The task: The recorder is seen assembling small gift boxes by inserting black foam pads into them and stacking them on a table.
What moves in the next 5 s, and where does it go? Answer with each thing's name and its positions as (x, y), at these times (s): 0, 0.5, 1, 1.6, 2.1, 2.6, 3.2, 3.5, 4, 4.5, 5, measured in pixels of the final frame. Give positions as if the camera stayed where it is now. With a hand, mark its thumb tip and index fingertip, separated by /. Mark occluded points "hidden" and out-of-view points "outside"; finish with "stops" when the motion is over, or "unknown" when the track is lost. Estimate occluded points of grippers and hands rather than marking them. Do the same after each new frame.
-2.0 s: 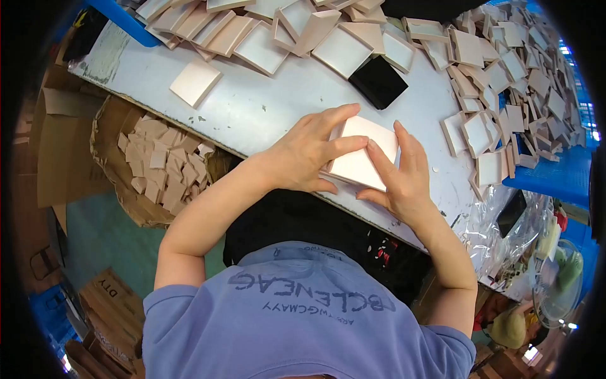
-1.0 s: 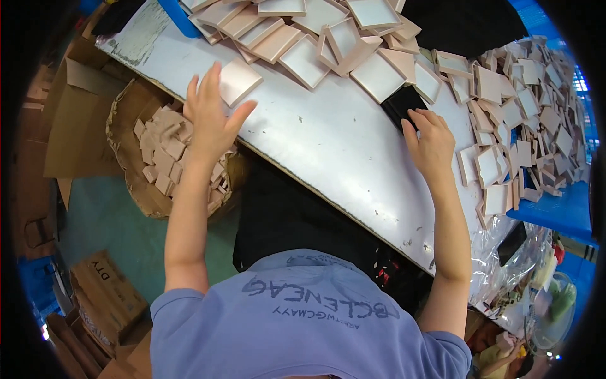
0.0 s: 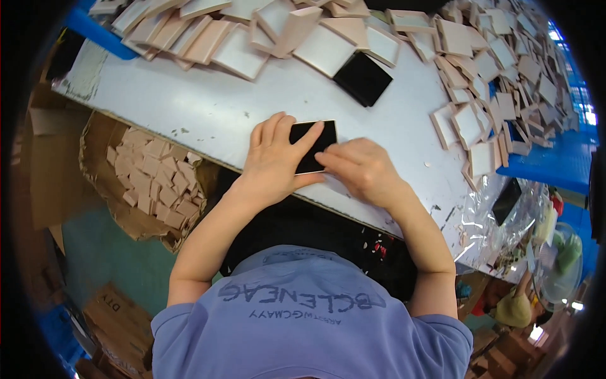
pink box base: (312, 149) (320, 148) (326, 185) hidden hidden hidden hidden hidden hidden hidden hidden
black foam pad: (313, 146) (322, 146) (327, 185) hidden hidden hidden hidden hidden hidden hidden hidden
pink box lid: (467, 126) (446, 117) (328, 157) (328, 162) (334, 164) stops
pink box base: (241, 52) (241, 52) (241, 52) (241, 52) (241, 52) (249, 71) (344, 165) (334, 174) (348, 165) stops
black foam pad: (364, 79) (364, 79) (364, 79) (364, 79) (364, 79) (362, 77) (385, 99) (348, 162) (369, 146) (359, 158) (352, 164)
black foam pad: hidden hidden hidden hidden hidden hidden (362, 80) (347, 125) (283, 33) (288, 35) (288, 35)
left hand: (317, 179)/(317, 124) (321, 177)/(336, 144) (316, 193)/(307, 116) (320, 191)/(322, 129) (294, 119)/(284, 85) (257, 115)/(244, 113) (332, 194)/(336, 160) (331, 193)/(327, 125) (334, 154)/(285, 48) (337, 192)/(346, 122) (336, 197)/(346, 130)
right hand: (342, 169)/(334, 155) (447, 135)/(448, 131) (341, 128)/(339, 124) (326, 196)/(331, 146) (338, 178)/(344, 133) (364, 92)/(369, 86) (398, 121)/(396, 114) (362, 191)/(356, 183) (387, 177)/(384, 168) (353, 193)/(353, 186) (342, 196)/(345, 177)

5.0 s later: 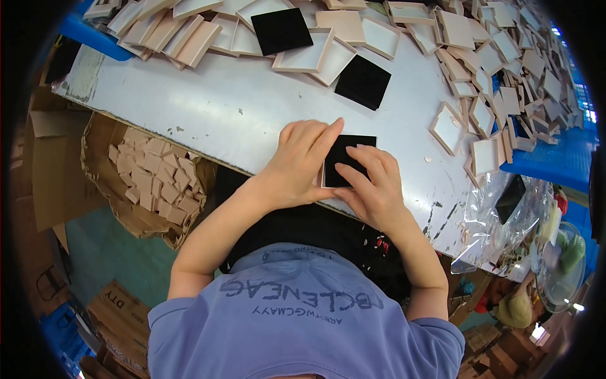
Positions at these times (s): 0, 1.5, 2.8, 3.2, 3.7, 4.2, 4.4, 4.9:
pink box base: (305, 52) (305, 52) (305, 49) (353, 154) (342, 161) (342, 156) (339, 153) (343, 174)
black foam pad: (363, 81) (363, 81) (360, 79) (379, 72) (350, 155) (344, 154) (342, 150) (343, 171)
pink box lid: hidden hidden hidden hidden hidden (466, 91) (455, 81) (348, 132)
left hand: (334, 192)/(343, 124) (334, 190)/(342, 143) (325, 69)/(312, 56) (331, 178)/(322, 166) (336, 190)/(330, 126) (330, 183)/(353, 159) (330, 178)/(357, 170) (330, 183)/(331, 121)
right hand: (340, 191)/(343, 172) (373, 183)/(382, 151) (360, 99)/(365, 83) (389, 79)/(387, 78) (361, 183)/(354, 174) (453, 100)/(453, 93) (462, 104)/(464, 97) (375, 113)/(369, 112)

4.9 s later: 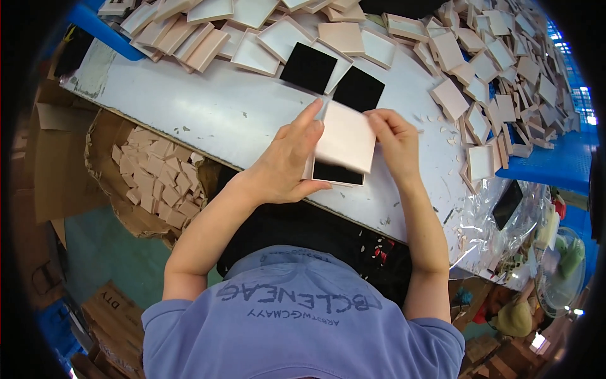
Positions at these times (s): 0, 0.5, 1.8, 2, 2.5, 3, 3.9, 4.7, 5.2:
black foam pad: (309, 68) (309, 68) (346, 154) (341, 151) (345, 154) hidden hidden hidden hidden
pink box lid: (345, 137) (332, 158) hidden hidden hidden hidden hidden hidden hidden
pink box base: (284, 38) (284, 38) (343, 158) (341, 155) (348, 157) hidden hidden hidden hidden
pink box lid: (450, 99) (450, 99) (450, 99) (450, 99) (448, 94) (346, 155) (347, 156) hidden hidden
pink box base: (339, 68) (339, 68) (339, 68) (339, 68) (339, 68) (339, 68) (335, 85) (350, 155) (352, 156)
black foam pad: (359, 89) (359, 89) (359, 89) (359, 89) (359, 89) (359, 89) hidden (361, 153) (355, 154)
left hand: (326, 186)/(328, 124) (323, 191)/(341, 140) (338, 192)/(331, 131) (333, 189)/(329, 124) (337, 188)/(346, 156) (335, 190)/(348, 129) (323, 126)/(312, 119) (345, 190)/(348, 112) (334, 185)/(365, 160)
right hand: (371, 120)/(365, 119) (342, 161)/(350, 124) (368, 182)/(360, 173) (365, 179)/(359, 161) (433, 107)/(460, 98) (345, 198)/(340, 149) (366, 103)/(369, 96) (375, 194)/(368, 178) (476, 137)/(481, 130)

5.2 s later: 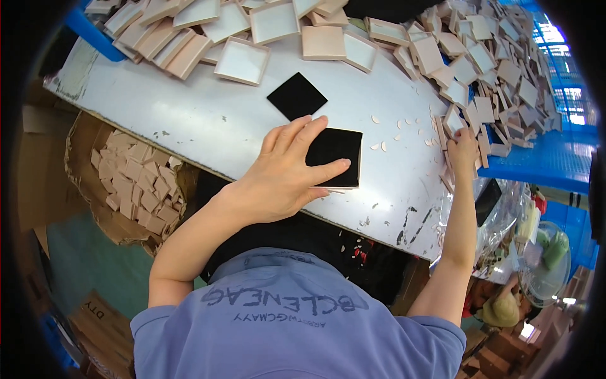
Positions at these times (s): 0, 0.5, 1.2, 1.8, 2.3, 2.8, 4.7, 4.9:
pink box lid: (455, 123) (442, 111) (315, 158) (302, 167) (118, 164) hidden hidden hidden
pink box base: (242, 61) (242, 61) (242, 61) (242, 61) (242, 61) (242, 69) (303, 155) (302, 155)
black foam pad: (297, 98) (297, 98) (297, 98) (297, 98) (297, 98) (298, 98) (305, 154) (304, 154)
pink box lid: hidden hidden (453, 164) (453, 164) (453, 164) (453, 164) (462, 164) (440, 138)
left hand: (314, 188)/(345, 163) (320, 189)/(338, 141) (317, 193)/(340, 134) (289, 188)/(305, 160) (120, 165)/(101, 175) (240, 97)/(240, 86) (293, 174)/(303, 128) (298, 179)/(304, 130)
right hand: (455, 138)/(459, 131) (459, 108)/(453, 100) (326, 166)/(331, 117) (318, 168)/(325, 119) (335, 130)/(337, 98) (324, 113)/(316, 103) (451, 184)/(454, 186) (432, 153)/(433, 154)

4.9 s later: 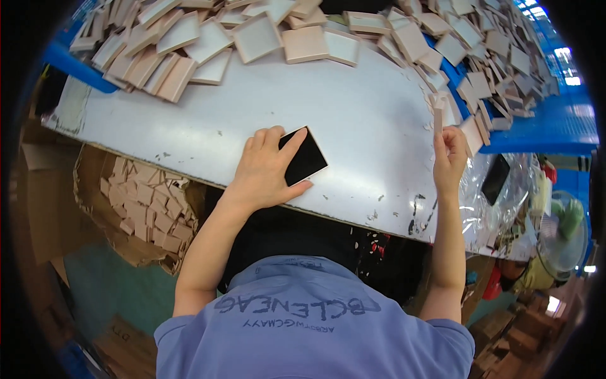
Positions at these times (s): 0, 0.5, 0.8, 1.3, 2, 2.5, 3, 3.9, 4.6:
pink box lid: (438, 119) (353, 111) (304, 141) (308, 145) (306, 147) (306, 147) hidden hidden hidden
pink box base: (257, 38) (257, 38) (257, 38) (257, 38) (263, 44) (308, 87) (313, 149) (312, 140) (310, 143)
stack of black foam pads: hidden hidden hidden hidden hidden outside outside (384, 80) (384, 80)
left hand: (301, 181)/(299, 131) (295, 173)/(290, 132) (300, 170)/(293, 112) (303, 182)/(297, 125) (271, 71)/(258, 35) (301, 127)/(302, 79) (300, 185)/(312, 151) (308, 174)/(300, 112) (315, 176)/(315, 132)
right hand: (434, 137)/(435, 137) (345, 143)/(361, 97) (311, 179)/(299, 135) (318, 183)/(300, 142) outside outside outside (329, 170)/(320, 161) (390, 54)/(394, 58)

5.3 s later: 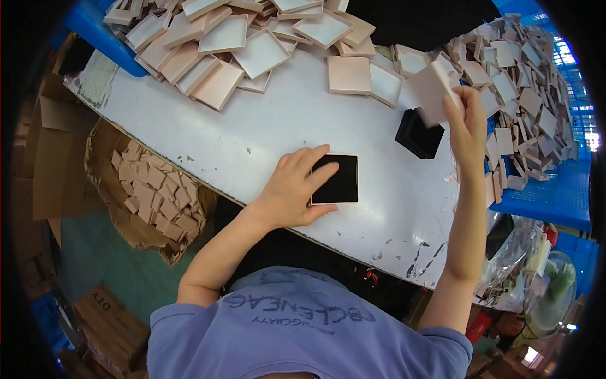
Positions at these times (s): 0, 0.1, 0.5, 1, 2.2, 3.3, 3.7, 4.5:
pink box lid: (434, 93) (382, 142) (337, 177) (340, 178) hidden hidden hidden hidden
pink box base: (260, 53) (260, 53) (260, 53) (260, 53) (343, 181) (337, 184) hidden hidden
black foam pad: hidden hidden (429, 131) (429, 131) (344, 179) (338, 183) hidden hidden
pink box lid: hidden hidden hidden hidden hidden (382, 161) (341, 176) (334, 177)
left hand: (330, 208)/(337, 164) (329, 207)/(333, 154) (325, 208)/(339, 148) (300, 120)/(294, 85) (331, 211)/(345, 160) (326, 211)/(331, 172) (330, 210)/(329, 152) (199, 92)/(192, 91)
right hand: (443, 103)/(443, 95) (407, 131)/(403, 123) (341, 172)/(347, 148) (386, 157)/(405, 122) (371, 147)/(368, 137) (370, 188)/(397, 163) (343, 215)/(337, 173) (421, 147)/(426, 134)

